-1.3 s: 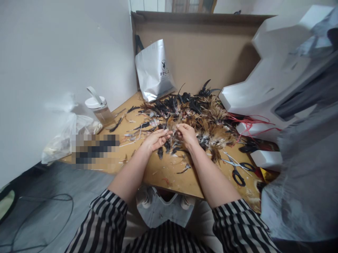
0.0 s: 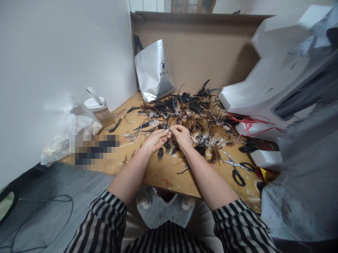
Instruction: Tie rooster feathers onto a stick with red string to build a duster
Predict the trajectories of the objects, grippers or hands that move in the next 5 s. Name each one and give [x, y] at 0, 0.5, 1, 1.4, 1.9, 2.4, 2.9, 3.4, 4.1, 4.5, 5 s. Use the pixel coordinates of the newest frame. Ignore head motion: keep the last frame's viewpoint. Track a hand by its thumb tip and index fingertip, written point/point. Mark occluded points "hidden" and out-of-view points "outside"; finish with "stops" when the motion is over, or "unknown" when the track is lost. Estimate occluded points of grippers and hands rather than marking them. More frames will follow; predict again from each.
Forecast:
bunch of brown rooster feathers: [168, 124] [164, 122] [161, 120] [161, 119] [167, 124] [170, 126] [171, 126] [170, 122] [171, 123] [161, 117] [160, 118]
left hand: [168, 132]/[169, 131] [164, 128]/[164, 129] [162, 126]/[162, 128] [162, 126]/[162, 128] [166, 130]/[166, 129] [168, 132]/[170, 131] [168, 133]/[169, 132] [168, 130]/[166, 130] [171, 131]/[170, 133] [162, 125]/[163, 128] [162, 125]/[162, 128]
right hand: [171, 128]/[171, 129] [173, 134]/[175, 137] [173, 128]/[174, 132] [171, 126]/[172, 128] [180, 122]/[181, 124] [176, 123]/[177, 125] [177, 123]/[178, 125] [170, 128]/[171, 130] [171, 128]/[171, 130] [176, 126]/[175, 127] [171, 135]/[173, 137]

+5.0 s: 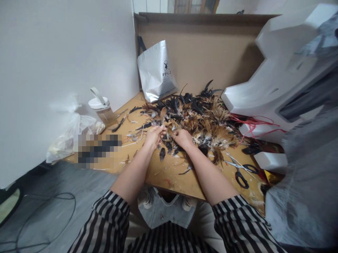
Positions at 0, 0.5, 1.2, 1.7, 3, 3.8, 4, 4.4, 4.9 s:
bunch of brown rooster feathers: [163, 118] [169, 122] [172, 124] [171, 124] [171, 124] [173, 124] [172, 123] [173, 124] [175, 123]
left hand: [164, 126]/[165, 129] [168, 130]/[168, 131] [171, 132]/[172, 133] [170, 131]/[170, 132] [172, 133]/[171, 133] [173, 133]/[172, 134] [172, 133]/[171, 134] [173, 134]/[172, 135] [173, 134]/[173, 136]
right hand: [173, 135]/[175, 137] [176, 128]/[179, 129] [172, 128]/[174, 131] [172, 130]/[174, 132] [172, 128]/[174, 131] [171, 129]/[174, 131] [170, 129]/[172, 131] [170, 129]/[173, 133] [170, 129]/[174, 134]

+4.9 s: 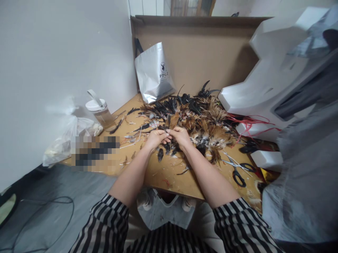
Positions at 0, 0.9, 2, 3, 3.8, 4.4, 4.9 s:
bunch of brown rooster feathers: [172, 124] [158, 118] [168, 123] [171, 125] [153, 118] [156, 119] [166, 125]
left hand: [171, 135]/[171, 137] [160, 127]/[162, 130] [167, 134]/[168, 133] [169, 133]/[169, 135] [157, 125]/[158, 126] [160, 127]/[161, 128] [166, 133]/[167, 133]
right hand: [167, 130]/[171, 135] [169, 127]/[173, 130] [172, 130]/[172, 133] [169, 130]/[170, 131] [169, 128]/[170, 130] [169, 121]/[171, 123] [172, 129]/[174, 131]

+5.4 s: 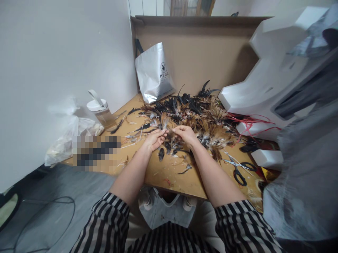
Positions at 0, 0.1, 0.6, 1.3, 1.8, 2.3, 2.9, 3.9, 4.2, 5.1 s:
bunch of brown rooster feathers: [164, 122] [165, 121] [172, 125] [167, 122] [174, 125] [161, 118] [163, 121] [168, 123] [163, 121] [169, 126]
left hand: [166, 131]/[166, 131] [167, 131]/[166, 131] [170, 137]/[170, 137] [167, 131]/[167, 131] [172, 135]/[171, 137] [163, 127]/[163, 130] [165, 128]/[165, 130] [168, 131]/[167, 133] [165, 128]/[165, 131] [169, 133]/[170, 133]
right hand: [173, 129]/[174, 132] [175, 128]/[176, 130] [171, 131]/[174, 135] [173, 129]/[177, 132] [172, 129]/[175, 132] [179, 127]/[180, 129] [175, 135]/[175, 137] [171, 130]/[171, 131] [169, 139]/[172, 141] [172, 129]/[173, 132]

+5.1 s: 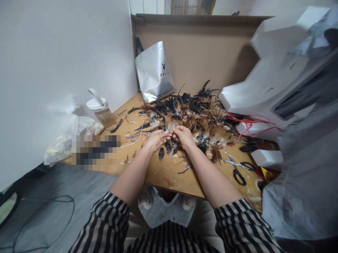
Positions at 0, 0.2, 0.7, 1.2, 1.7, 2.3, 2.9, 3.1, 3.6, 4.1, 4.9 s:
bunch of brown rooster feathers: [170, 125] [171, 125] [173, 124] [164, 120] [164, 121] [168, 125] [171, 122] [169, 123] [172, 124] [169, 123] [164, 122]
right hand: [172, 128]/[173, 131] [172, 128]/[173, 132] [171, 129]/[175, 133] [181, 131]/[181, 133] [176, 132]/[176, 134] [172, 127]/[173, 129] [172, 128]/[172, 130] [174, 127]/[174, 130] [172, 128]/[172, 130] [179, 132]/[178, 133] [178, 126]/[179, 128]

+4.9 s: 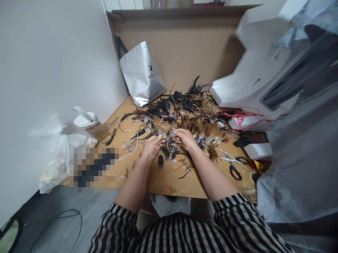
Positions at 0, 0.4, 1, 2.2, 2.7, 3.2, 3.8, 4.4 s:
bunch of brown rooster feathers: [159, 129] [164, 131] [165, 132] [166, 130] [168, 129] [169, 129] [148, 125] [155, 126]
left hand: [162, 136]/[162, 136] [164, 138]/[164, 138] [165, 140]/[166, 140] [166, 139]/[166, 140] [168, 139]/[168, 142] [166, 138]/[166, 141] [152, 131]/[152, 133] [158, 134]/[158, 134]
right hand: [174, 132]/[174, 133] [172, 134]/[174, 134] [171, 134]/[173, 134] [168, 134]/[170, 135] [168, 135]/[168, 136] [169, 134]/[168, 134] [174, 137]/[174, 139] [172, 133]/[173, 136]

